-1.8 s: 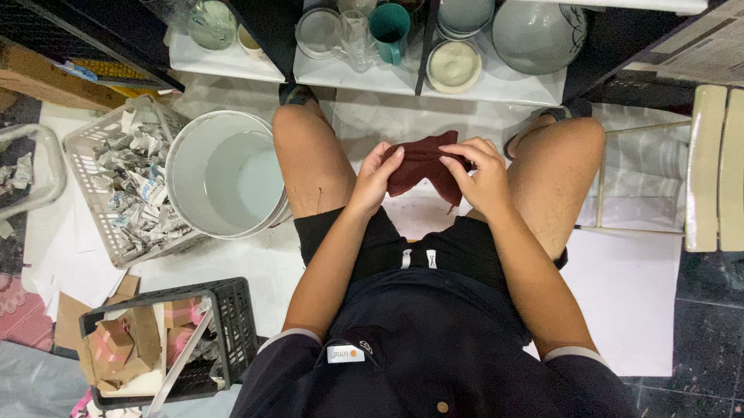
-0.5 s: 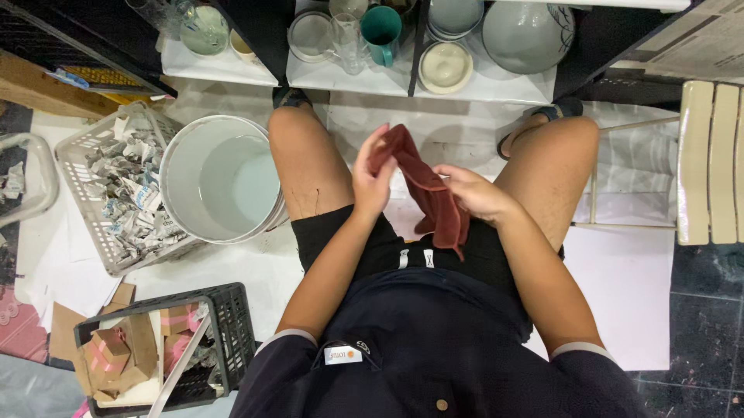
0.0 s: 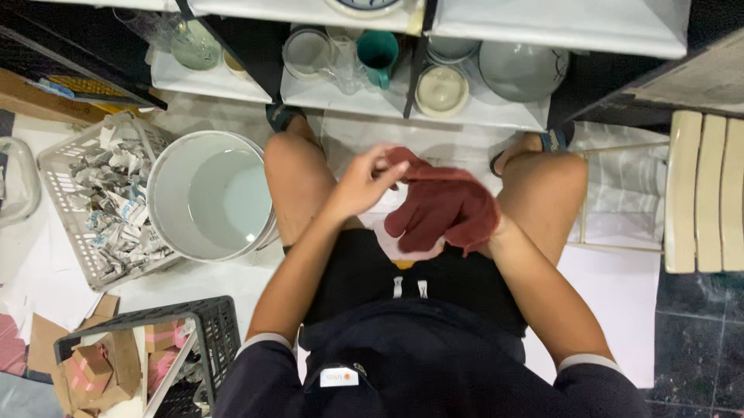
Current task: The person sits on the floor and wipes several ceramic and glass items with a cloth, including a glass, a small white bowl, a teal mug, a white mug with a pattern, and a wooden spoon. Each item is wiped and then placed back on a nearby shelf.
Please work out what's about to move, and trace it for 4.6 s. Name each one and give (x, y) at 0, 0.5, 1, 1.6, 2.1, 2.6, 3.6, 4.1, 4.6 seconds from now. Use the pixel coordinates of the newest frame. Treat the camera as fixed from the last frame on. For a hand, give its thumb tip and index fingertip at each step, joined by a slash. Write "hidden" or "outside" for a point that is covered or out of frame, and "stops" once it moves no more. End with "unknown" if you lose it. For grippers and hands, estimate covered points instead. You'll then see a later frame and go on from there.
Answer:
dark red cloth: (442, 207) (424, 152) (414, 139) (445, 175) (442, 241) (444, 224) (438, 229) (454, 182) (457, 224)
tall clear glass: (344, 63) hidden hidden (367, 138) (407, 213) (407, 207) (405, 202) (386, 170) (417, 196)
left hand: (401, 168)/(402, 151) (349, 69)/(313, 22) (358, 76)/(333, 41) (355, 122)/(354, 95) (422, 232)/(425, 186) (427, 229)/(419, 186) (412, 223)/(417, 174) (377, 179)/(391, 151) (420, 213)/(426, 170)
right hand: (423, 190)/(402, 175) (392, 152)/(380, 142) (390, 147)/(382, 137) (433, 185)/(430, 176) (416, 269)/(411, 261) (405, 242)/(405, 224) (405, 247)/(401, 222) (441, 166)/(422, 163) (404, 244)/(412, 195)

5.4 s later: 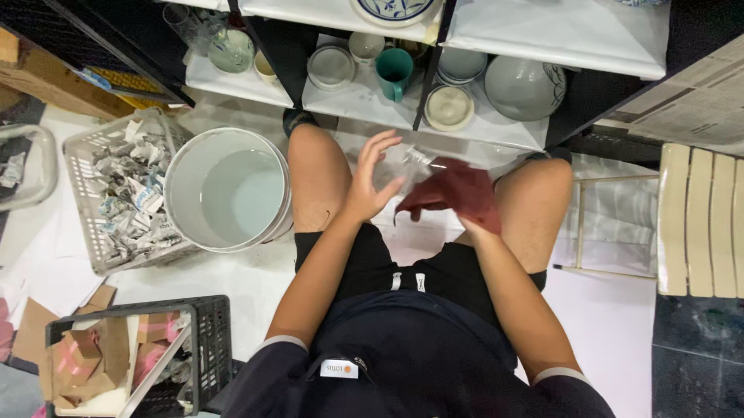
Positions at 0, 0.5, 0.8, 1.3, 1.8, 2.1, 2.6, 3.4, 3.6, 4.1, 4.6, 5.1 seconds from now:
dark red cloth: (458, 194) (455, 204) (453, 205) (456, 199) (458, 198) (462, 197) (448, 205) (475, 178) (444, 194) (435, 222) (435, 208) (453, 213)
tall clear glass: (416, 166) (421, 182) (421, 185) (420, 180) (423, 177) (425, 175) (415, 184) (433, 162) (421, 186) (402, 199) (401, 185) (408, 194)
left hand: (403, 179)/(397, 141) (378, 156)/(400, 167) (399, 167)/(398, 177) (405, 180)/(404, 161) (405, 176)/(405, 173) (410, 190)/(406, 158) (399, 182)/(393, 175) (407, 170)/(407, 174) (431, 195)/(424, 185) (410, 206)/(407, 171) (408, 183)/(393, 176) (418, 202)/(405, 177)
right hand: (423, 182)/(416, 179) (426, 195)/(424, 186) (414, 201)/(410, 188) (413, 214)/(415, 207) (434, 195)/(428, 179) (441, 179)/(428, 177) (420, 211)/(414, 186) (444, 165)/(455, 149) (410, 188)/(412, 173) (402, 230)/(404, 226) (409, 199)/(417, 194) (420, 209)/(436, 193)

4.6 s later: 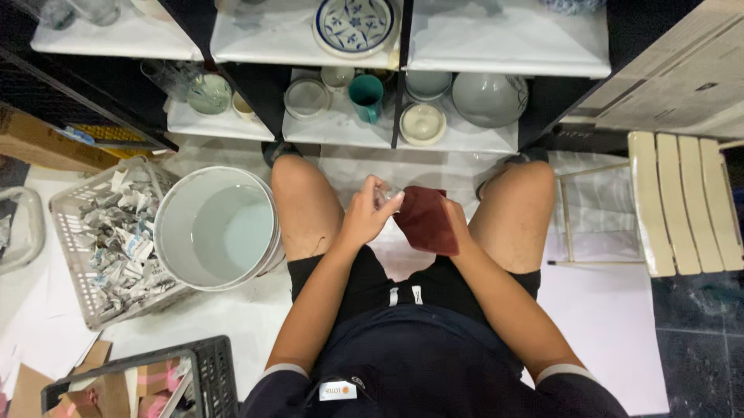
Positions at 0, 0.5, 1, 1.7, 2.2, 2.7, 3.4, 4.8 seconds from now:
dark red cloth: (427, 218) (444, 222) (456, 213) (455, 210) (460, 201) (456, 207) (462, 189) (443, 205)
tall clear glass: (393, 199) (401, 207) (406, 203) (404, 203) (409, 191) (401, 198) (382, 186) (410, 177)
left hand: (400, 196)/(385, 191) (411, 214)/(397, 191) (407, 214)/(400, 182) (408, 218)/(403, 186) (392, 192)/(397, 183) (404, 214)/(394, 178) (401, 199)/(378, 173) (379, 174)/(404, 161)
right hand: (402, 211)/(409, 206) (413, 220)/(426, 204) (434, 204)/(436, 192) (425, 219)/(423, 217) (428, 216)/(432, 207) (418, 233)/(425, 213) (440, 175)/(445, 138) (425, 184)/(419, 167)

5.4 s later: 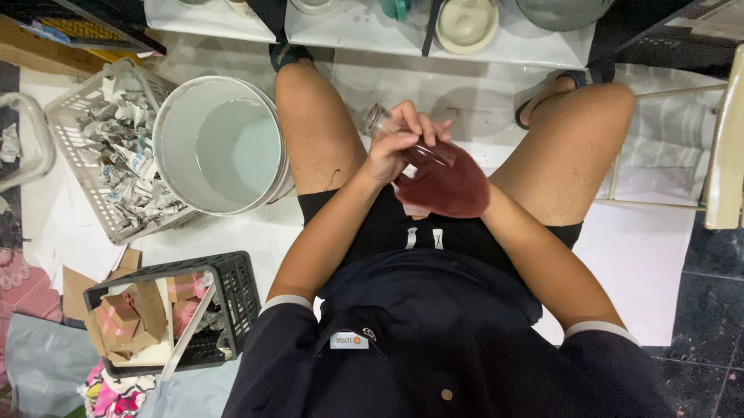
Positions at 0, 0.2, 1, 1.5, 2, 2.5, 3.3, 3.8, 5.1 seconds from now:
dark red cloth: (445, 183) (453, 172) (463, 159) (462, 158) (445, 165) (459, 174) (450, 169) (473, 153) (510, 131)
tall clear glass: (407, 137) (409, 128) (422, 121) (434, 126) (427, 127) (430, 133) (429, 132) (435, 126) (440, 103)
left hand: (413, 134)/(414, 130) (414, 127)/(423, 109) (415, 127)/(420, 99) (416, 140)/(426, 103) (409, 133)/(427, 106) (414, 150)/(429, 107) (400, 116)/(406, 107) (415, 136)/(418, 103) (419, 120)/(413, 96)
right hand: (399, 193)/(393, 147) (419, 191)/(412, 129) (423, 157)/(420, 142) (434, 153)/(425, 126) (411, 174)/(416, 136) (455, 143)/(423, 135) (414, 184)/(414, 139) (434, 154)/(438, 140) (490, 124)/(501, 75)

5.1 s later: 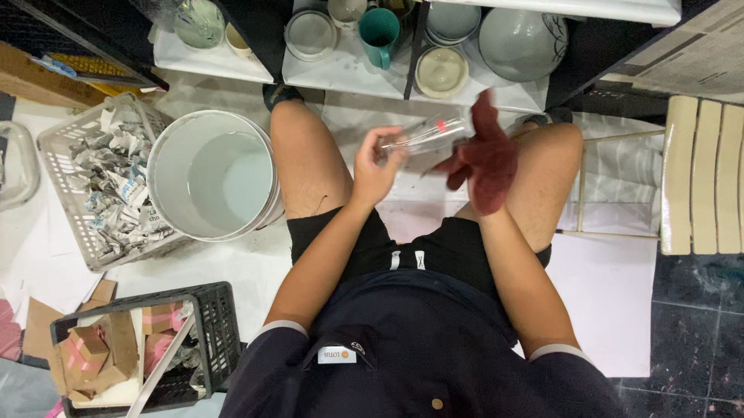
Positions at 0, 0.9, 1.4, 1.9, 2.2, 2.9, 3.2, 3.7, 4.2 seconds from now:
dark red cloth: (484, 157) (464, 185) (463, 177) (461, 179) (449, 177) (461, 186) (518, 162) (519, 144) (510, 134)
tall clear glass: (423, 135) (469, 162) (454, 161) (463, 162) (445, 158) (447, 144) (500, 85) hidden hidden
left hand: (405, 149)/(399, 130) (440, 185)/(444, 177) (427, 167)/(427, 152) (431, 188)/(436, 173) (421, 183)/(420, 156) (467, 148)/(449, 131) (510, 50)/(495, 51) (521, 39)/(518, 27) (511, 54)/(504, 43)
right hand: (466, 151)/(473, 111) (433, 176)/(427, 159) (452, 159)/(440, 141) (427, 186)/(425, 158) (427, 165)/(416, 159) (428, 173)/(435, 171) (473, 151)/(493, 135) (508, 160)/(500, 123) (484, 147)/(487, 90)

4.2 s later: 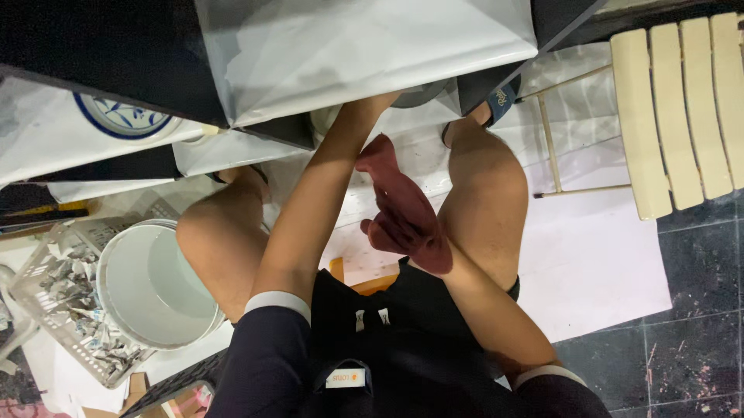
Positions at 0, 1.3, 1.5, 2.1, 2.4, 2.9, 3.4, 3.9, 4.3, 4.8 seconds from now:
dark red cloth: (402, 211) (303, 236) (316, 233) (296, 262) (274, 286) (258, 336) (153, 392) (293, 254) (325, 232) (330, 205)
small shallow white bowl: hidden hidden hidden (227, 109) (215, 123) (88, 296) (91, 307) (262, 226) (325, 204) (316, 211)
left hand: (418, 63)/(409, 50) (235, 105)/(253, 126) (240, 105)/(252, 112) (249, 126)/(236, 117) (205, 136)/(217, 126) (112, 302)/(109, 295) (116, 309)/(99, 305) (250, 226)/(264, 218) (316, 202)/(326, 201) (316, 200)/(324, 197)
right hand: (381, 227)/(364, 171) (289, 253)/(266, 239) (303, 255)/(281, 232) (278, 277)/(272, 275) (261, 301)/(257, 295) (244, 346)/(233, 320) (136, 415)/(156, 373) (283, 287)/(245, 238) (344, 236)/(316, 223) (340, 244)/(321, 246)

